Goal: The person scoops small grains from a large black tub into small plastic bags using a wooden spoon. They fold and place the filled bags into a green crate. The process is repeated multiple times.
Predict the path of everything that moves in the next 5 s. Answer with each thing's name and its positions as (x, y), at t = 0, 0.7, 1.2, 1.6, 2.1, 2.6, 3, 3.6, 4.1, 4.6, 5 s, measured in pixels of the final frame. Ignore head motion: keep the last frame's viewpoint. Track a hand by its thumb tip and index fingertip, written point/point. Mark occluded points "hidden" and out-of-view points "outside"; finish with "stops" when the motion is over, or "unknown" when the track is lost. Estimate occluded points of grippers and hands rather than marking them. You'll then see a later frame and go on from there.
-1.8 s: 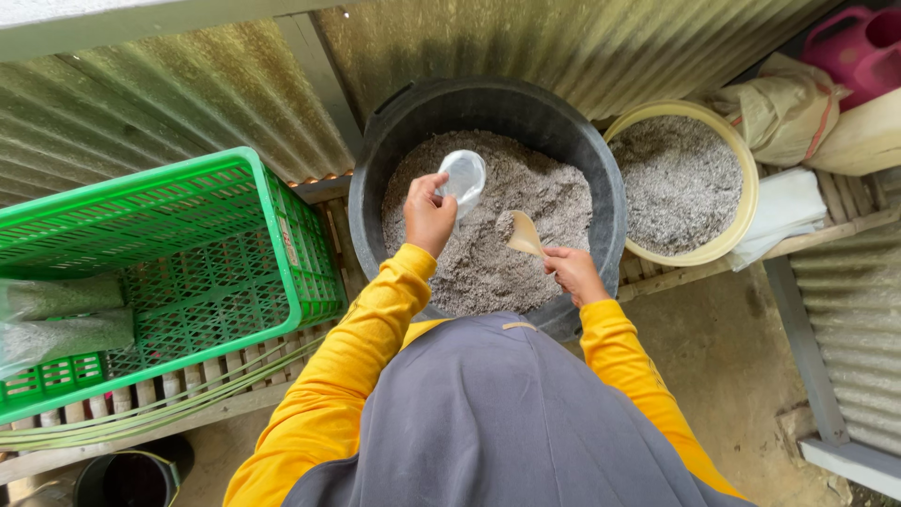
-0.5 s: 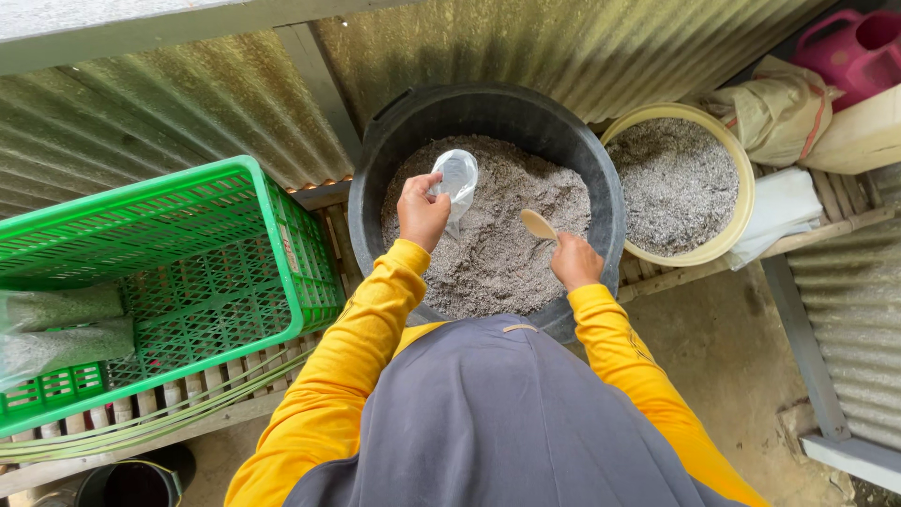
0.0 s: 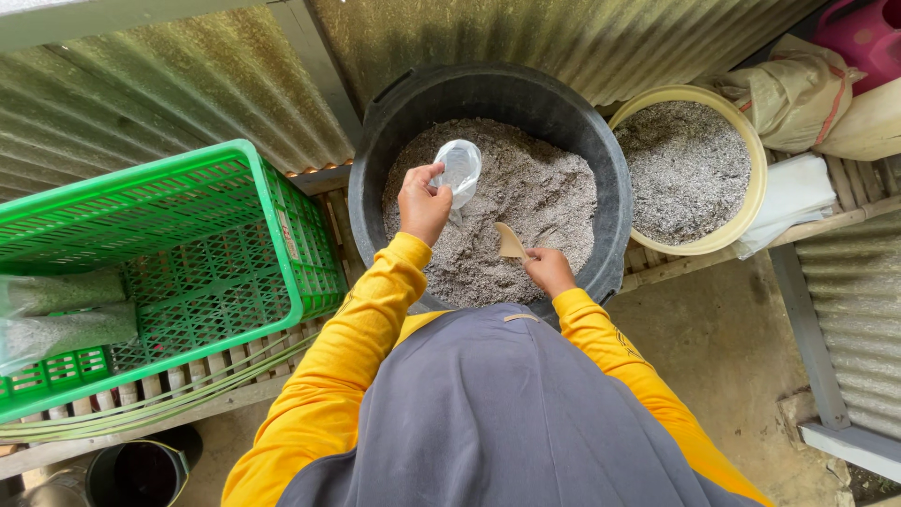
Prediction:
small clear plastic bag: (458, 168) (475, 173) (475, 175) (467, 183) (475, 201) (471, 204) (470, 198) (469, 186) stops
wooden spoon: (512, 244) (519, 181) (501, 167) (477, 131) (479, 145) (482, 141) (493, 132) (461, 136) (462, 128) (515, 170) (503, 219)
left hand: (444, 189)/(442, 165) (470, 195)/(466, 171) (466, 193)/(460, 172) (460, 196)/(454, 190) (468, 183)/(458, 175) (459, 177)/(462, 181) (450, 168)/(434, 167) (460, 203)/(456, 182) (453, 192)/(452, 163) (455, 188)/(452, 177) (453, 190)/(452, 178)
right hand: (524, 260)/(527, 251) (538, 219)/(536, 199) (520, 216)/(529, 188) (482, 176)/(486, 170) (490, 185)/(489, 185) (488, 191)/(490, 186) (494, 180)/(492, 176) (482, 174)/(494, 170) (478, 180)/(493, 163) (535, 189)/(535, 190) (521, 237)/(523, 230)

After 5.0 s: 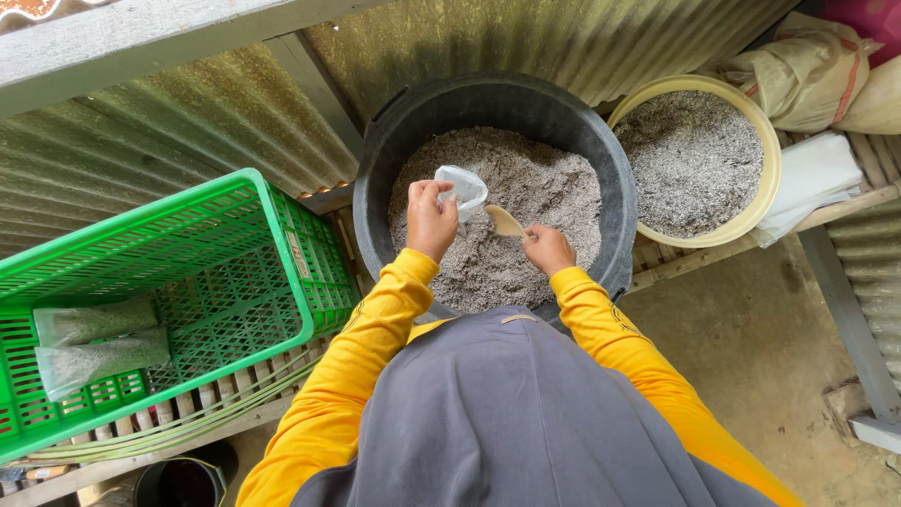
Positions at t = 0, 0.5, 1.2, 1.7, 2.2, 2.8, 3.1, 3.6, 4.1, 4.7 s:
wooden spoon: (507, 224) (534, 215) (484, 188) (527, 209) (512, 243) (521, 190) (488, 190) (508, 274) (483, 241) (547, 234)
left hand: (452, 198)/(450, 187) (458, 203)/(456, 185) (464, 200)/(453, 173) (458, 202)/(452, 184) (457, 207)/(454, 191) (460, 207)/(456, 178) (462, 206)/(456, 177) (448, 200)/(440, 170) (453, 195)/(439, 170) (457, 208)/(452, 178)
right hand: (526, 240)/(528, 233) (557, 238)/(552, 233) (507, 223)/(513, 199) (543, 228)/(547, 216) (527, 257)/(526, 252) (546, 220)/(539, 207) (516, 225)/(520, 202) (533, 278)/(533, 270) (506, 258)/(504, 247) (564, 247)/(565, 244)

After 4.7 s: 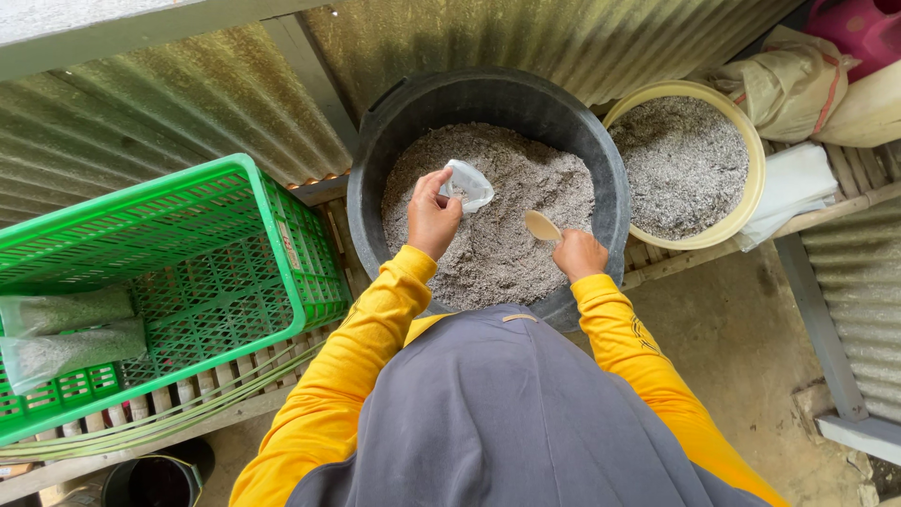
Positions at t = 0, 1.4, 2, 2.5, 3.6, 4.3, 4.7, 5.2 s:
wooden spoon: (543, 228) (489, 181) (564, 203) (586, 203) (519, 296) (535, 238) (524, 250) (542, 205)
right hand: (559, 241)/(561, 239) (513, 220)/(516, 195) (571, 222)/(578, 219) (595, 227)/(597, 225) (549, 291)/(540, 290) (559, 256)/(558, 247) (539, 265)/(540, 259) (571, 235)/(563, 223)

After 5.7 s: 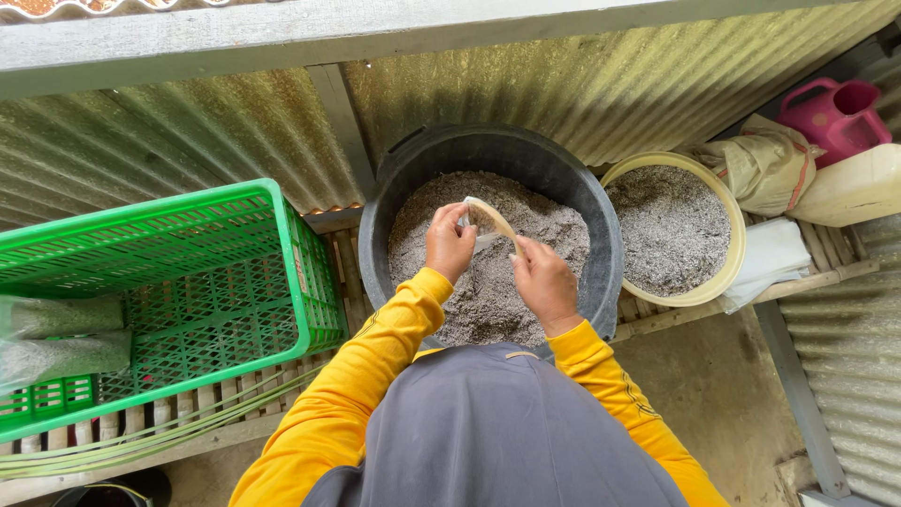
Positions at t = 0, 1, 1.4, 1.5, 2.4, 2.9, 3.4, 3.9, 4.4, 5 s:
wooden spoon: (496, 218) (512, 276) (534, 229) (529, 218) (530, 275) (522, 272) (513, 225) (546, 249) (548, 274) (535, 281)
right hand: (513, 255)/(519, 235) (527, 293)/(528, 288) (554, 261)/(550, 251) (548, 250)/(544, 236) (545, 293)/(548, 286) (543, 294)/(539, 288) (531, 259)/(531, 240) (564, 272)/(566, 259) (564, 292)/(567, 287) (548, 301)/(544, 293)

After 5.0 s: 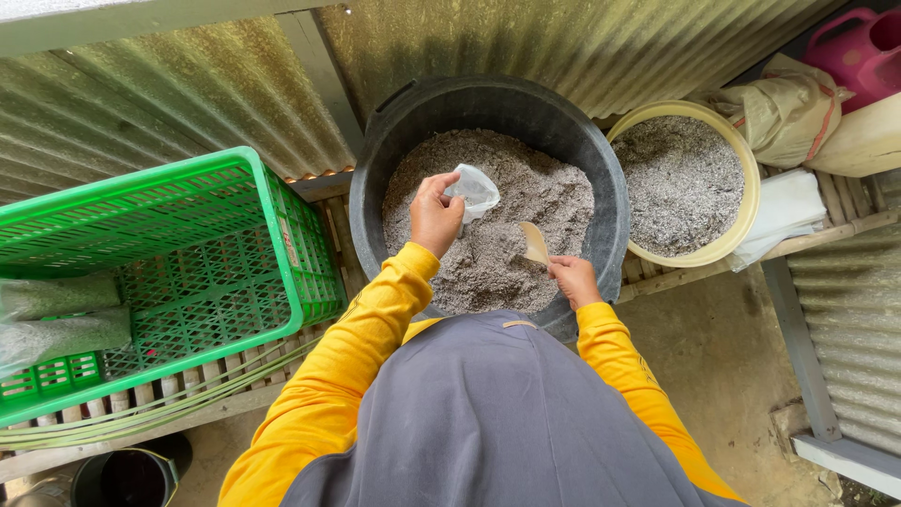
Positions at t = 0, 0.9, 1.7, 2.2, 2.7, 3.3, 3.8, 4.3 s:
small clear plastic bag: (474, 192) (474, 193) (464, 195) (463, 194) (472, 192) (456, 191) (478, 203) (470, 192)
wooden spoon: (536, 245) (500, 190) (524, 227) (514, 237) (515, 192) (509, 180) (503, 186) (485, 142)
left hand: (460, 200)/(460, 175) (463, 197)/(461, 175) (445, 196)/(451, 174) (444, 196)/(448, 174) (455, 194)/(458, 174) (438, 189)/(440, 168) (459, 208)/(465, 186) (450, 193)/(452, 169)
right hand: (549, 265)/(545, 257) (517, 230)/(521, 206) (537, 247)/(541, 239) (536, 260)/(530, 252) (538, 228)/(534, 209) (526, 228)/(536, 203) (505, 223)/(505, 231) (491, 188)/(490, 190)

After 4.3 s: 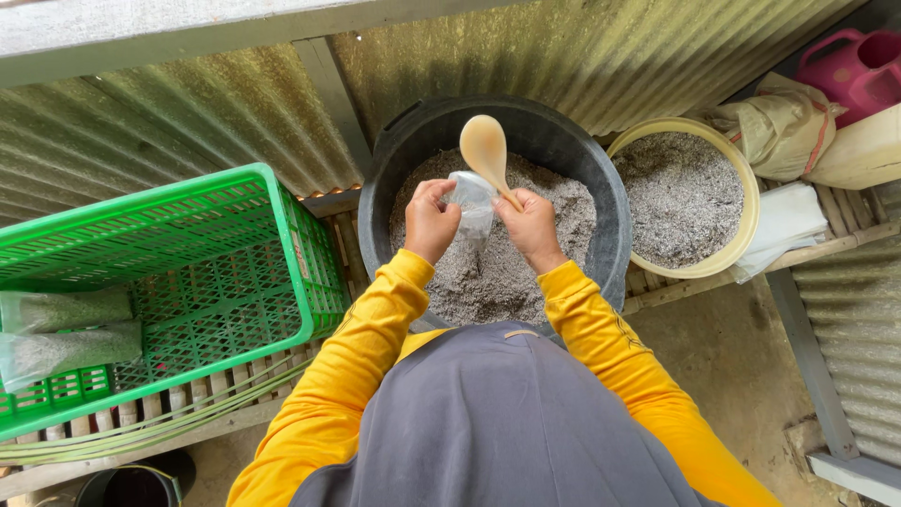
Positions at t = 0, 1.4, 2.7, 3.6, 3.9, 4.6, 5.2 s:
wooden spoon: (487, 156) (519, 255) (547, 283) (524, 256) (539, 225) (505, 193) (516, 252)
right hand: (494, 200)/(492, 202) (538, 274)/(539, 279) (568, 285)/(569, 286) (543, 267)/(543, 266) (564, 247)/(559, 242) (531, 230)/(537, 211) (531, 268)/(535, 263)

